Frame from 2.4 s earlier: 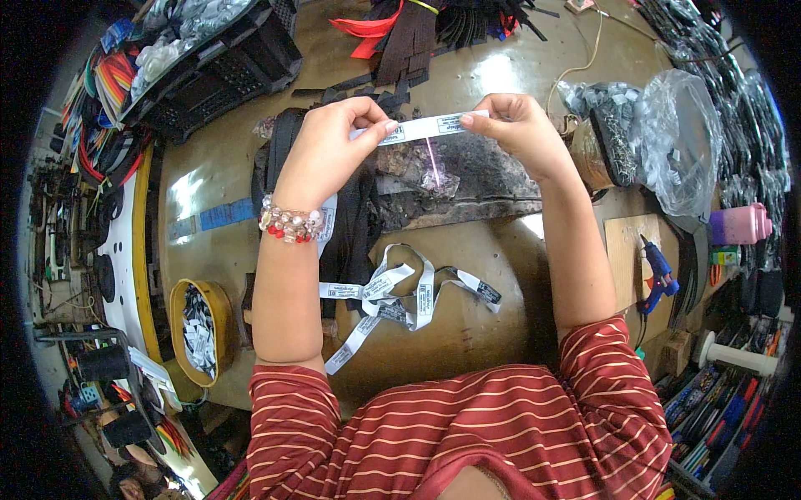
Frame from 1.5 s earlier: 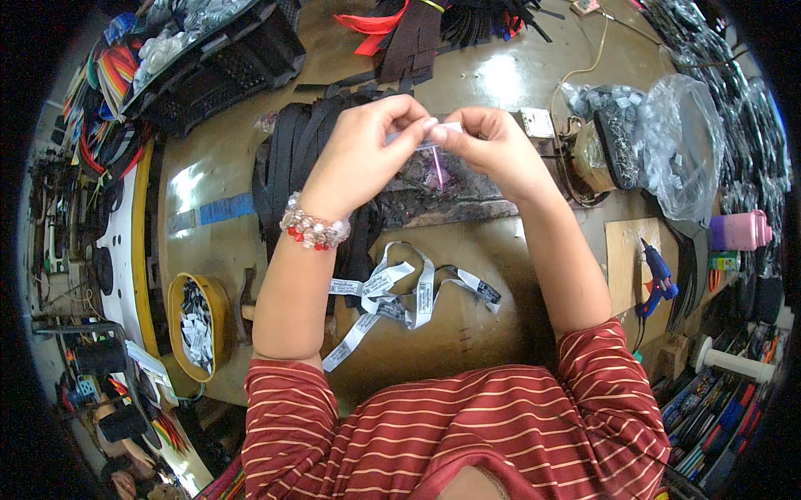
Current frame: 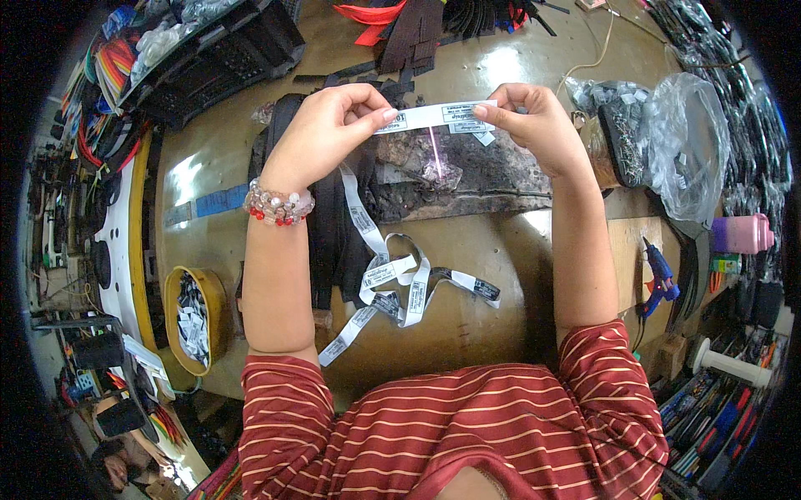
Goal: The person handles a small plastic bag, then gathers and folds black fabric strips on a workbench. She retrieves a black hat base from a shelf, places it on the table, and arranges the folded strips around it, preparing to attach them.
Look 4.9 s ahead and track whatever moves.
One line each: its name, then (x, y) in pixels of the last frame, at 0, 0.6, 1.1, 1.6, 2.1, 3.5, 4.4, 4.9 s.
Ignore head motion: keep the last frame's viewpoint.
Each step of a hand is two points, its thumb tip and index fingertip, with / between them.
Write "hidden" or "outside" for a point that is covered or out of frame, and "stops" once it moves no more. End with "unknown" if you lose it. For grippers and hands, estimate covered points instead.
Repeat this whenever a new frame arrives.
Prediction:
white printed label ribbon: (380, 260) (383, 258) (386, 259) (399, 240) (401, 242) (374, 240) (379, 235) (395, 241)
bunch of cut white labels: (481, 134) hidden hidden (462, 130) hidden (470, 135) (468, 130) (467, 138)
left hand: (393, 116)/(384, 120) (405, 123)/(396, 122) (418, 126)/(415, 127) (397, 117)/(391, 118) (422, 121)/(418, 119) (394, 115)/(389, 117) (397, 116)/(388, 115) (388, 119)/(383, 119)
right hand: (473, 111)/(486, 118) (438, 121)/(447, 125) (450, 132)/(459, 141) (454, 119)/(468, 117) (445, 118)/(451, 133) (466, 114)/(478, 120) (460, 105)/(453, 115) (473, 114)/(486, 121)

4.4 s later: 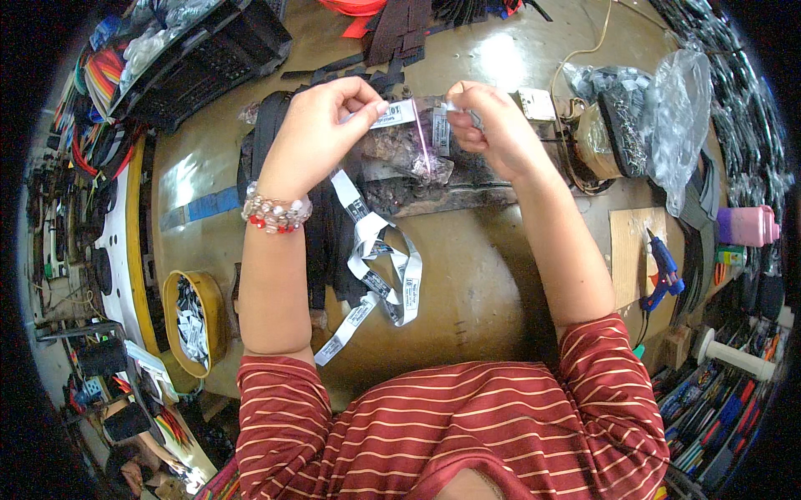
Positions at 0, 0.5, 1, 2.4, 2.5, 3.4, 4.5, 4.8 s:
white printed label ribbon: (370, 232) (387, 239) (390, 239) (373, 250) (372, 248) (368, 243) (374, 246) (376, 245)
bunch of cut white labels: (461, 121) (460, 129) (442, 137) (457, 124) (458, 123) (459, 134) stops
right hand: (451, 95)/(445, 106) (466, 104)/(480, 110) (434, 107)/(440, 114) (428, 112)/(437, 122) (446, 89)/(440, 110) (456, 112)/(477, 113) (446, 118)/(457, 121) (446, 102)/(457, 98)

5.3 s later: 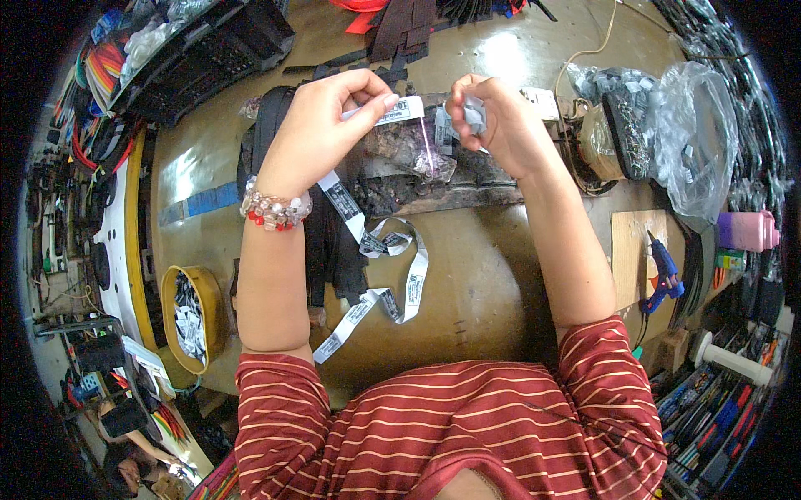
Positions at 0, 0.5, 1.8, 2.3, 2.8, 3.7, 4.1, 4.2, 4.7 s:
white printed label ribbon: (374, 242) (386, 236) outside outside outside outside outside outside (378, 374)
bunch of cut white labels: (466, 121) (464, 134) (465, 202) (213, 329) (181, 325) hidden hidden hidden hidden
left hand: (396, 105)/(386, 107) (382, 110)/(375, 110) (390, 261)/(450, 237) (189, 339)/(188, 320) (191, 317)/(191, 299) (309, 376)/(336, 350) (327, 385)/(331, 379) (326, 399)/(323, 394) (231, 411)/(221, 411)
right hand: (460, 87)/(448, 97) (467, 107)/(484, 114) (468, 224)/(479, 206) (410, 184)/(410, 147) (475, 142)/(482, 141) (326, 401)/(323, 389) (349, 418)/(333, 413) (356, 438)/(326, 439) (394, 290)/(393, 251)

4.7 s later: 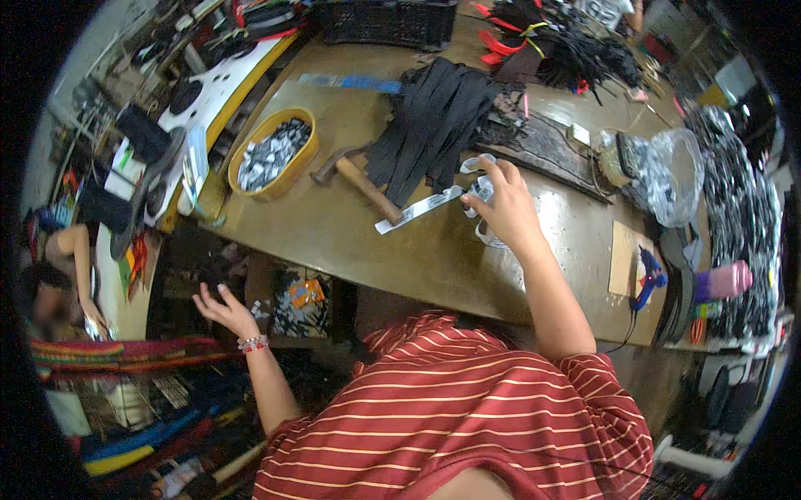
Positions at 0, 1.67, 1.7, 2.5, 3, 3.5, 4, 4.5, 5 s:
wooden hot-wire cutter board: (538, 147) (538, 147) (538, 147) (538, 147) (532, 119) (555, 97) (570, 91) stops
bundle of black fabric strips: (432, 122) (432, 122) (432, 122) (432, 122) (453, 103) (470, 87) (476, 85) stops
left hand: (218, 280)/(204, 279) (749, 385)/(755, 391) (747, 384)/(754, 390) (508, 110)/(502, 88) unknown
right hand: (470, 195)/(482, 166) (564, 146)/(568, 135) (562, 145)/(568, 132) (600, 204)/(603, 205) (600, 164)/(599, 170) (607, 148)/(602, 149) (597, 158)/(590, 155) (565, 181)/(556, 180) (564, 182)/(555, 180)

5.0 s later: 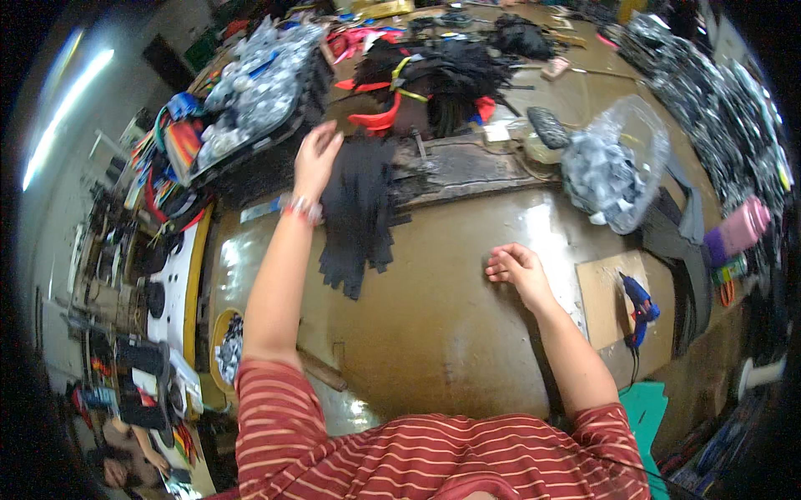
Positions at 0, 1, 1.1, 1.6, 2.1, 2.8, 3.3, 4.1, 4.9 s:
clear plastic bag of labels: (613, 165) (619, 206) (597, 244) (521, 362) (538, 374) (540, 312) (537, 337) (506, 375) (489, 349)
left hand: (336, 139)/(328, 127) (525, 271)/(535, 204) (519, 257)/(522, 201) (400, 364)/(377, 281) (588, 356)/(601, 287) (545, 308)/(546, 274) (551, 336)/(563, 324) (504, 394)/(492, 352) (447, 332)/(465, 321)
right hand: (501, 252)/(493, 252) (690, 158)/(667, 107) (703, 169)/(685, 111) (689, 306)/(682, 277) (661, 294)/(644, 288) (446, 419)/(442, 413) (537, 408)/(595, 343) (465, 379)/(464, 359) (499, 321)/(510, 313)

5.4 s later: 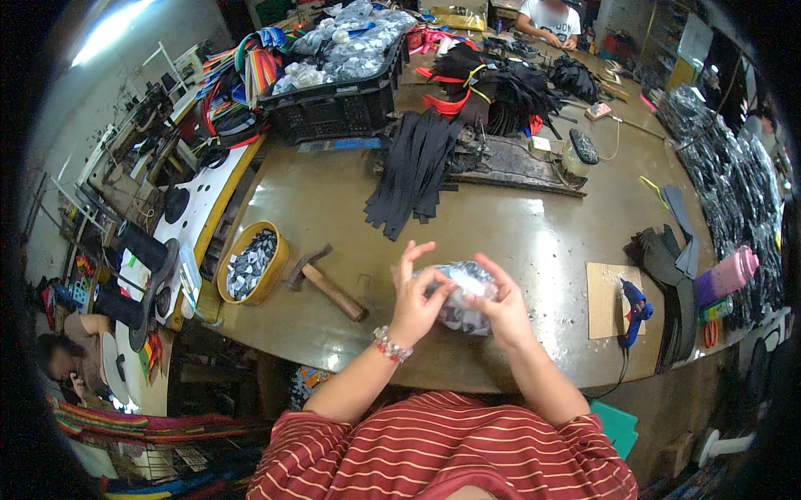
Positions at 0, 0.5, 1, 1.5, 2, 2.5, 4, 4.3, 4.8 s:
bundle of black fabric strips: (413, 169) (413, 169) (417, 158) (421, 154) (428, 176) (415, 52) (474, 293) (482, 291) (482, 291)
clear plastic bag of labels: (463, 297) (352, 74) (361, 50) stops
left hand: (451, 286)/(442, 283) (305, 81)/(308, 74) (421, 196)/(374, 173) (431, 185)/(388, 158) (429, 200)/(436, 197) outside/(414, 2) (540, 323)/(539, 313) (536, 319)/(534, 314) (555, 318)/(553, 318)
right hand: (465, 298)/(477, 257) (537, 263)/(524, 245) (504, 276)/(492, 265) (489, 277)/(477, 270) (483, 280)/(483, 273) (485, 278)/(486, 270) (567, 329)/(575, 318) (569, 338)/(574, 331) (573, 323)/(582, 302)

